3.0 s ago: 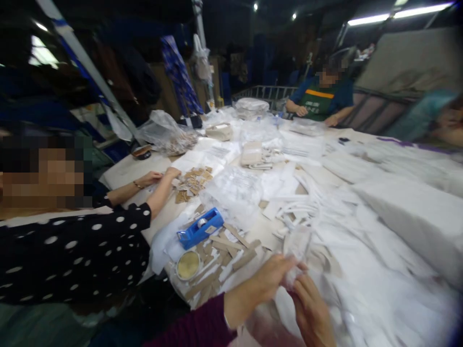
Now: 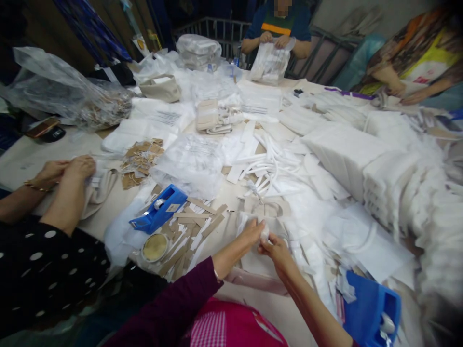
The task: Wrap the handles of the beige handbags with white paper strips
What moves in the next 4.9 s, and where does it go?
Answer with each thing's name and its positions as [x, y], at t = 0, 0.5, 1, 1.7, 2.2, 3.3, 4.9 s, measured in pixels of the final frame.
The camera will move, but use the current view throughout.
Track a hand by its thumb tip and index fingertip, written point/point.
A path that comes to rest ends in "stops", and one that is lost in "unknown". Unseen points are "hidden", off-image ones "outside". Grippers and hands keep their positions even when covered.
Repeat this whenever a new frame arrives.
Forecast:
beige handbag: [257, 258] [256, 259] [260, 263] [257, 267] [257, 263] [254, 257] [265, 272]
white paper strip: [264, 233] [247, 232] [256, 241] [252, 238] [248, 237] hidden [247, 233]
left hand: [264, 226]/[264, 224] [240, 234]/[242, 232] [258, 235]/[256, 237] [252, 234]/[256, 235] [251, 238]/[254, 237] [244, 235]/[249, 239] [247, 234]/[239, 230]
right hand: [259, 239]/[258, 238] [254, 240]/[254, 238] [253, 245]/[250, 247] [261, 235]/[260, 234] [255, 228]/[254, 227] [209, 210]/[208, 208] [249, 240]/[251, 245]

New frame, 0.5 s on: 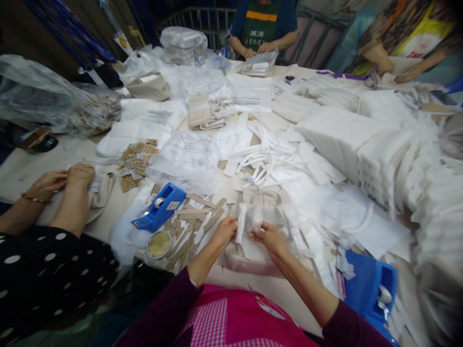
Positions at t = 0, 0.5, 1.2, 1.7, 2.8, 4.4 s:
beige handbag: [257, 247] [261, 250] [258, 253] [258, 250] [255, 245] [267, 258]
white paper strip: [246, 222] [256, 230] [251, 227] [247, 226] hidden [247, 223]
left hand: [240, 224]/[241, 223] [257, 223]/[256, 226] [252, 223]/[256, 224] [250, 227]/[254, 226] [244, 225]/[249, 229] [246, 224]/[239, 221]
right hand: [253, 229]/[253, 227] [253, 234]/[250, 236] [259, 223]/[258, 223] [254, 218]/[253, 217] [209, 205]/[208, 203] [249, 229]/[252, 234]

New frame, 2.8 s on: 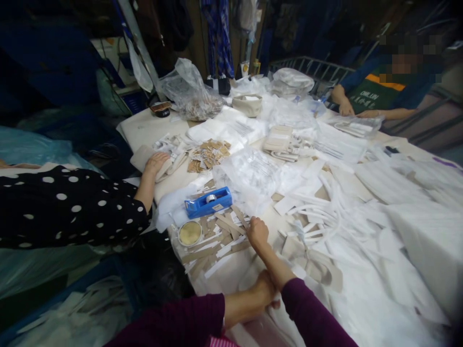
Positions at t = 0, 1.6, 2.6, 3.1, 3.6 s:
beige handbag: [286, 310] [295, 339] outside outside [304, 344]
left hand: [281, 276]/[285, 285] [289, 280]/[277, 267] [292, 289]/[289, 285] [296, 288]/[293, 285] [293, 287]/[288, 283]
right hand: [251, 227]/[250, 224] [285, 285]/[286, 293] [292, 276]/[287, 279] [293, 275]/[290, 270] [289, 272]/[286, 274]

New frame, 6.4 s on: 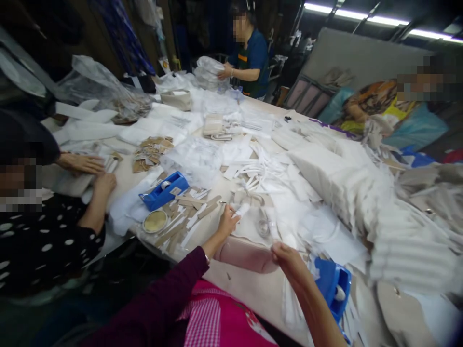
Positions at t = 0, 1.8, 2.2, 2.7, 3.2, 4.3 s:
beige handbag: [250, 241] [246, 243] [248, 239] [249, 239] [248, 260] [251, 262]
white paper strip: [242, 210] [245, 199] [267, 196] [273, 208] [273, 208] [272, 190]
left hand: [242, 216]/[235, 212] [242, 216]/[239, 215] [244, 215]/[238, 211] [222, 221]/[219, 219] [220, 240]/[217, 230] [246, 218]/[245, 216]
right hand: [272, 247]/[274, 255] [244, 219]/[246, 214] [238, 210]/[238, 210] [280, 232]/[274, 234] [279, 263]/[274, 252] [257, 217]/[255, 216]

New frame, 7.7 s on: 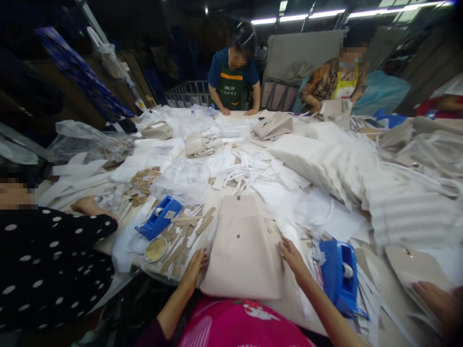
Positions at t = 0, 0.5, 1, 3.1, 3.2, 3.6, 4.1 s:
beige handbag: [242, 249] [244, 253] [245, 250] [232, 247] [230, 248] [237, 247] [240, 241]
left hand: [200, 253]/[207, 255] [215, 250]/[212, 252] [209, 254]/[210, 253] [198, 264]/[209, 267] [197, 267]/[210, 270] [220, 260]/[220, 254] [223, 255]/[222, 248]
right hand: [280, 242]/[281, 235] [277, 266]/[270, 263] [274, 266]/[279, 254] unknown

